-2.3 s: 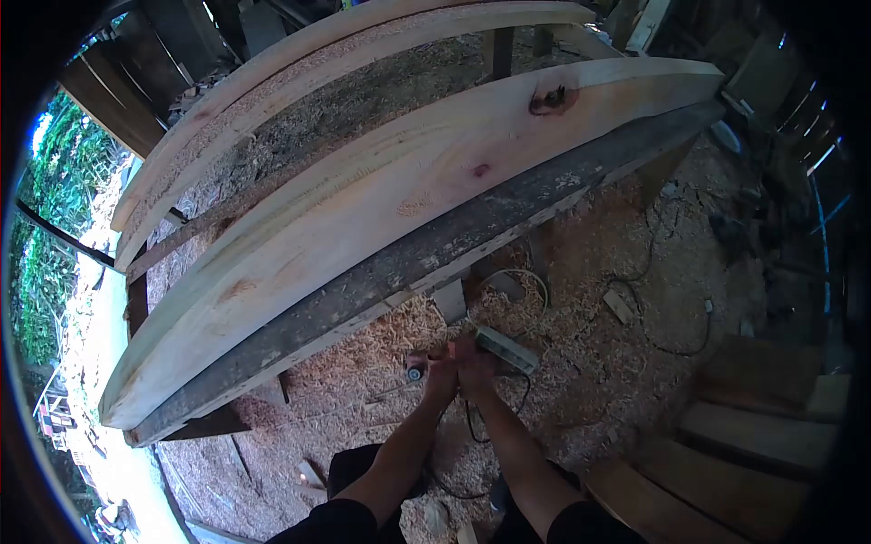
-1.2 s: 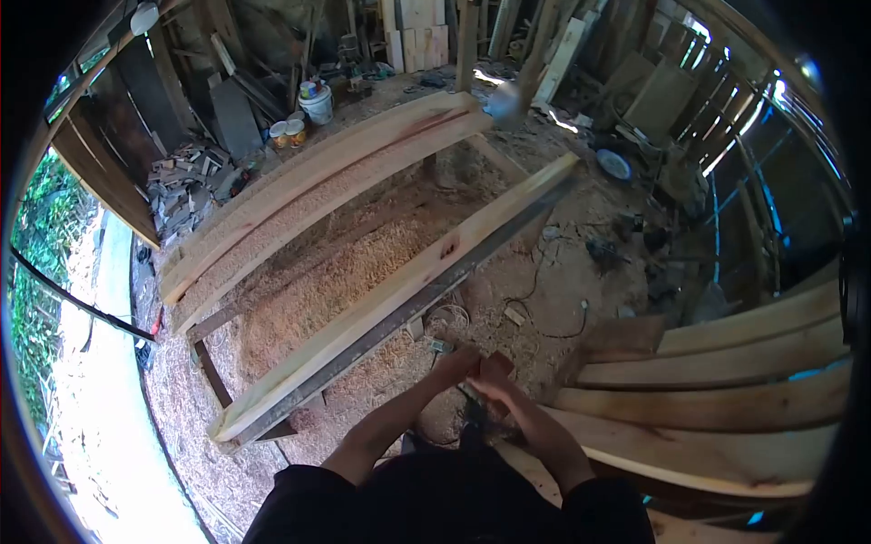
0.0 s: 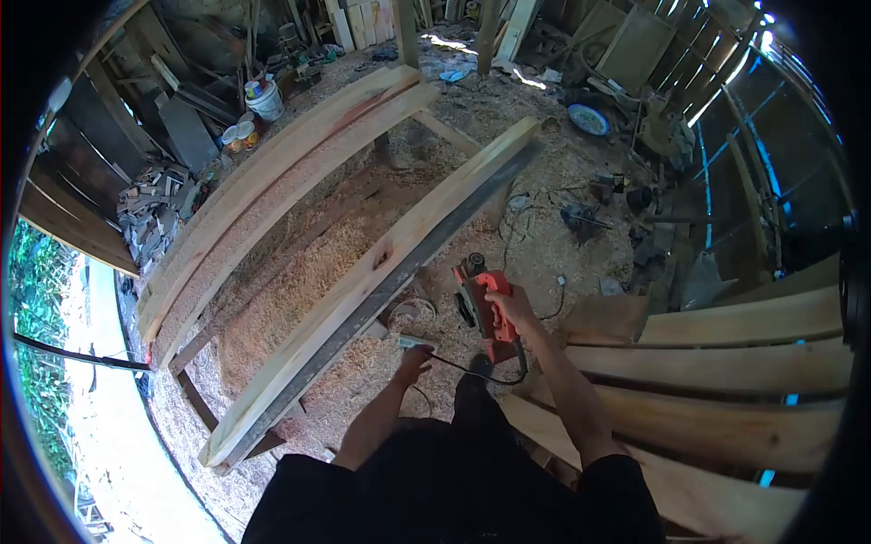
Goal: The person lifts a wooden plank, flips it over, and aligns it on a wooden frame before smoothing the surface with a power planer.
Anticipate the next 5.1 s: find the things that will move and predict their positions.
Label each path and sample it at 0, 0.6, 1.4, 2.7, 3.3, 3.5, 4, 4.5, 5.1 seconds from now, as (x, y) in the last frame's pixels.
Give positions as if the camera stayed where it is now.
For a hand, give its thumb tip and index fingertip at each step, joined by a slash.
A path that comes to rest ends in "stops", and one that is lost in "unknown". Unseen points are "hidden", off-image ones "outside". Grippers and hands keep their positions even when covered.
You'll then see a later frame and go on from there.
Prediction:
red electric planer: (487, 307) (558, 246) (610, 194) (527, 85) (528, 89) (531, 89) (533, 85) (543, 83) (549, 88)
black planer power cord: (463, 369) (497, 312) (541, 269) (560, 154) (571, 129) (563, 136) (567, 128) (575, 122) (582, 128)
left hand: (431, 359)/(434, 353) (443, 270)/(446, 269) (482, 228)/(489, 229) (524, 168)/(525, 164) (548, 143)/(546, 143) (553, 165)/(550, 164) (570, 159)/(568, 158) (578, 147)/(575, 143) (587, 152)/(585, 150)
right hand: (489, 295)/(492, 298) (559, 232)/(560, 237) (606, 181)/(607, 186) (526, 80)/(526, 82) (525, 84)/(525, 85) (528, 83)/(528, 84) (531, 81)/(533, 81) (546, 78)/(542, 80) (553, 85)/(548, 87)

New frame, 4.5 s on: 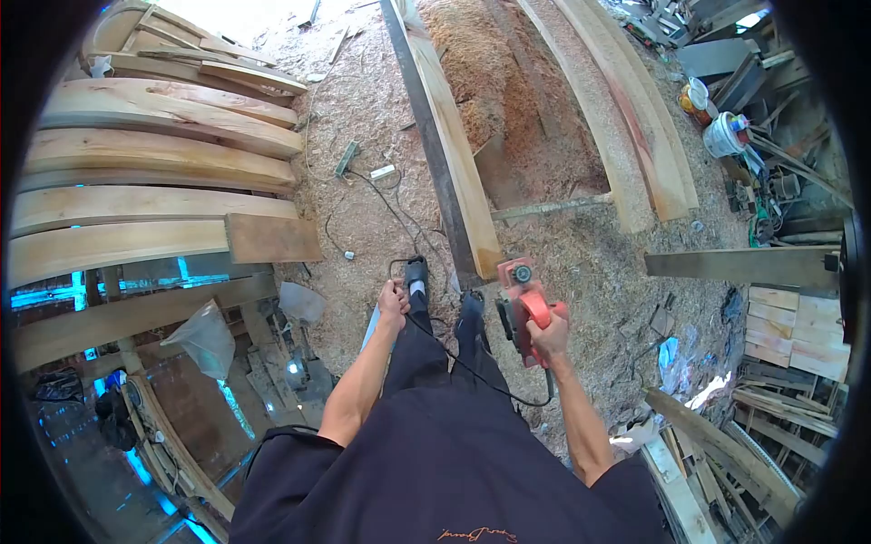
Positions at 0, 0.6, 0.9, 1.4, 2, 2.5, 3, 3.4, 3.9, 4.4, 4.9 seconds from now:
red electric planer: (525, 310) (507, 307) (501, 292) (482, 239) (498, 263) (509, 300) (486, 249) (466, 197) (453, 150) (431, 94) (427, 54)
black planer power cord: (460, 363) (446, 367) (438, 360) (425, 337) (434, 342) (448, 351) (429, 329) (405, 275) (379, 215) (369, 161) (375, 102)
left hand: (390, 279)/(400, 281) (378, 289)/(383, 291) (372, 281)/(379, 284) (362, 266)/(369, 269) (368, 265)/(374, 270) (387, 277)/(390, 281) (362, 251)/(368, 256) (335, 208)/(341, 213) (314, 156)/(321, 161) (322, 112)/(327, 115) (346, 59)/(350, 63)
right hand: (532, 321)/(536, 318) (504, 314)/(513, 313) (498, 298)/(507, 300) (481, 238)/(488, 241) (496, 260)/(503, 269) (508, 308)/(514, 307) (486, 252)/(492, 255) (467, 191)/(475, 206) (457, 140)/(464, 157) (433, 85)/(444, 100) (425, 48)/(436, 58)

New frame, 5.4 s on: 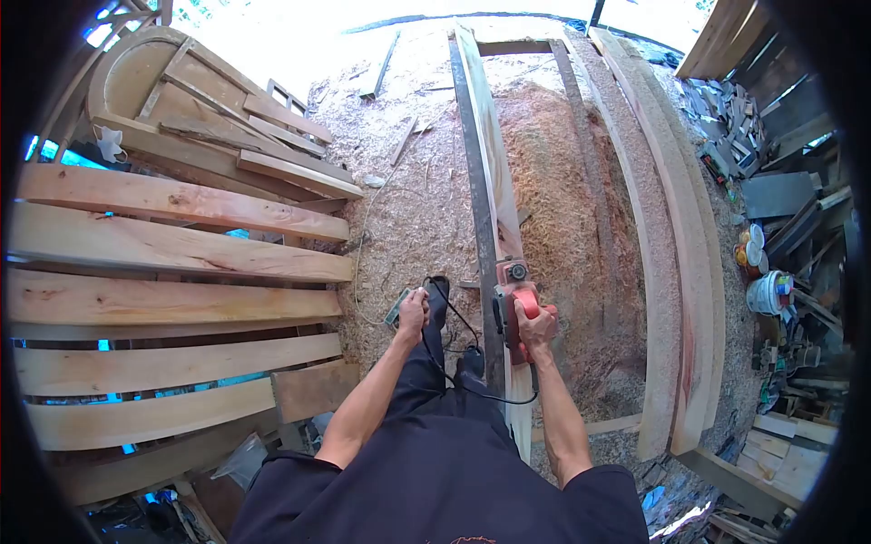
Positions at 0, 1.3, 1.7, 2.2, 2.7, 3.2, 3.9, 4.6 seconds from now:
red electric planer: (517, 309) (494, 163) (487, 130) (477, 81) (473, 61) (467, 47) (458, 20) (458, 12)
black planer power cord: (452, 381) (421, 215) (418, 179) (423, 116) (424, 87) (417, 63) (416, 41) (412, 36)
left hand: (420, 288)/(427, 298) (383, 152)/(387, 157) (384, 129)/(387, 132) (403, 79)/(406, 81) (405, 58)/(407, 59) (407, 39)/(409, 41) (405, 28)/(406, 29) (390, 27)/(392, 28)
right hand: (519, 302)/(525, 305) (497, 153)/(504, 166) (489, 119)/(496, 133) (478, 74)/(485, 86) (473, 54)/(482, 65) (469, 41)/(476, 51) (459, 14)/(466, 23) (457, 7)/(465, 15)

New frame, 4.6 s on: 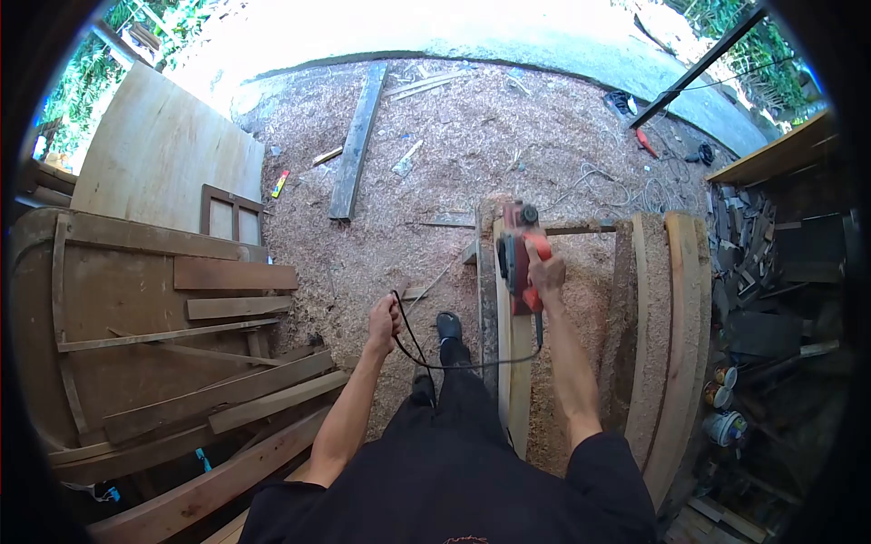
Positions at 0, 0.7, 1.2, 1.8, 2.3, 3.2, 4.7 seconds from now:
red electric planer: (524, 256) (518, 408) (525, 347) (519, 237) (529, 260) (519, 381) (531, 292)
black planer power cord: (438, 366) (439, 462) (448, 410) (448, 345) (440, 362) (438, 435) (425, 357)
left hand: (390, 295)/(395, 305) (408, 377)/(411, 386) (421, 321)/(423, 331) (407, 279)/(411, 286) (395, 287)/(397, 295) (412, 344)/(415, 353) (415, 262)/(414, 269)
right hand: (525, 248)/(533, 264) (525, 408)/(525, 420) (533, 344)/(532, 360) (526, 225)/(532, 245) (536, 249)/(538, 270) (528, 379)/(527, 392) (546, 284)/(540, 300)

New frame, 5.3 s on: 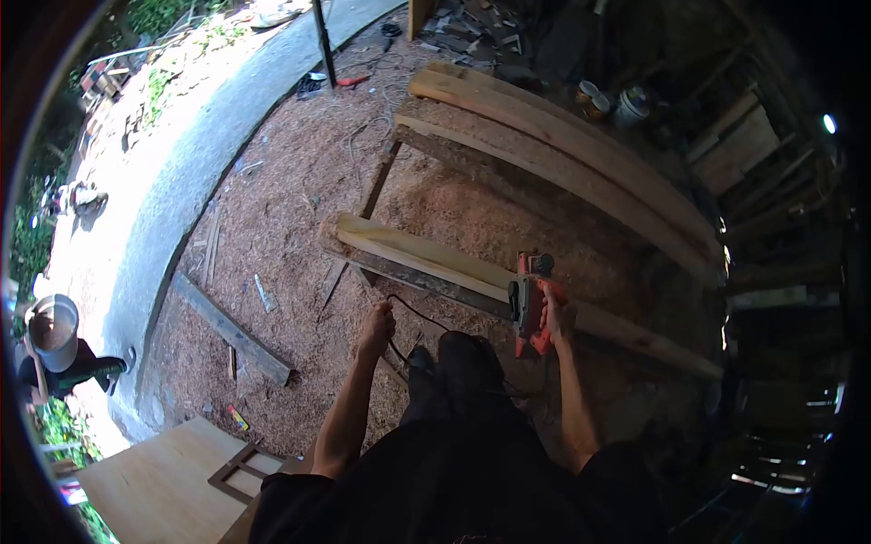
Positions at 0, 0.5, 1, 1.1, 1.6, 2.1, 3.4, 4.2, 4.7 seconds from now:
red electric planer: (533, 305) (588, 392) (616, 459) (623, 473) (610, 506) (631, 496) (651, 467) (630, 442) (627, 440)
black planer power cord: (422, 317) (532, 357) (549, 424) (563, 428) (598, 459) (622, 455) (644, 448) (635, 413) (630, 416)
left hand: (386, 303)/(389, 308) (514, 318)/(512, 324) (611, 379)/(608, 384) (624, 391)/(622, 395) (660, 433)/(657, 436) (671, 434)/(669, 436) (677, 435)/(674, 438) (643, 422)/(640, 422) (638, 422)/(637, 421)
right hand: (549, 287)/(546, 303) (612, 385)/(599, 394) (635, 461)/(620, 470) (641, 476)/(628, 483) (627, 510)/(617, 513) (645, 497)/(638, 500) (659, 469)/(658, 470) (636, 441)/(635, 442) (634, 438)/(631, 439)

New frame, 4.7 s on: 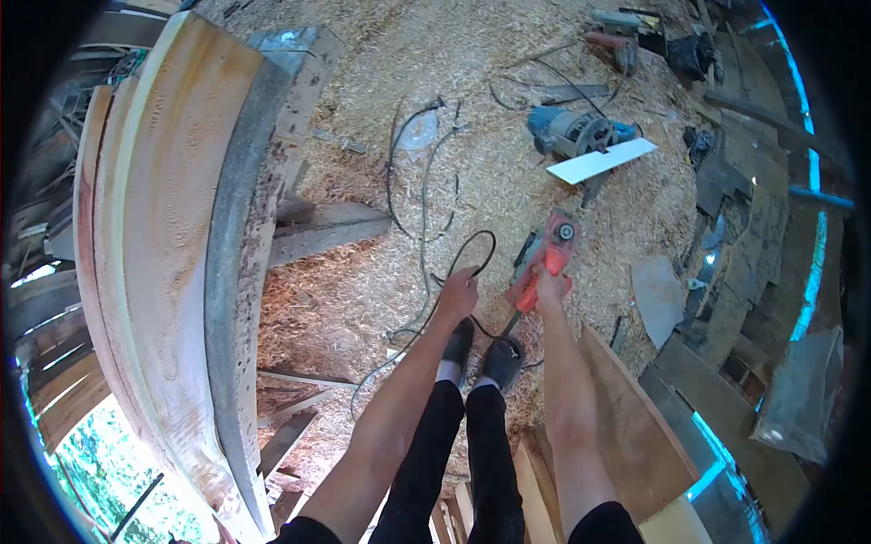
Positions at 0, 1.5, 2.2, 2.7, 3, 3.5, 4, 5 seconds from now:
black planer power cord: (479, 237) hidden hidden (446, 299) stops
long pale knotted wooden plank: (166, 279) (166, 279) (166, 279) (198, 447) (207, 446) (214, 394) (197, 394) (219, 432)
left hand: (475, 279)/(476, 268) (80, 388)/(89, 376) (100, 366)/(111, 383) (77, 204)/(129, 232) (90, 200)/(143, 264) (94, 197)/(115, 242) (105, 141)/(118, 196) (275, 93)/(275, 100)
right hand: (535, 266)/(539, 263) (195, 20)/outside (81, 156)/(105, 148) (90, 127)/(114, 143) (93, 129)/(119, 137) (152, 109)/(196, 107) (120, 95)/(157, 112) (135, 76)/(117, 144)

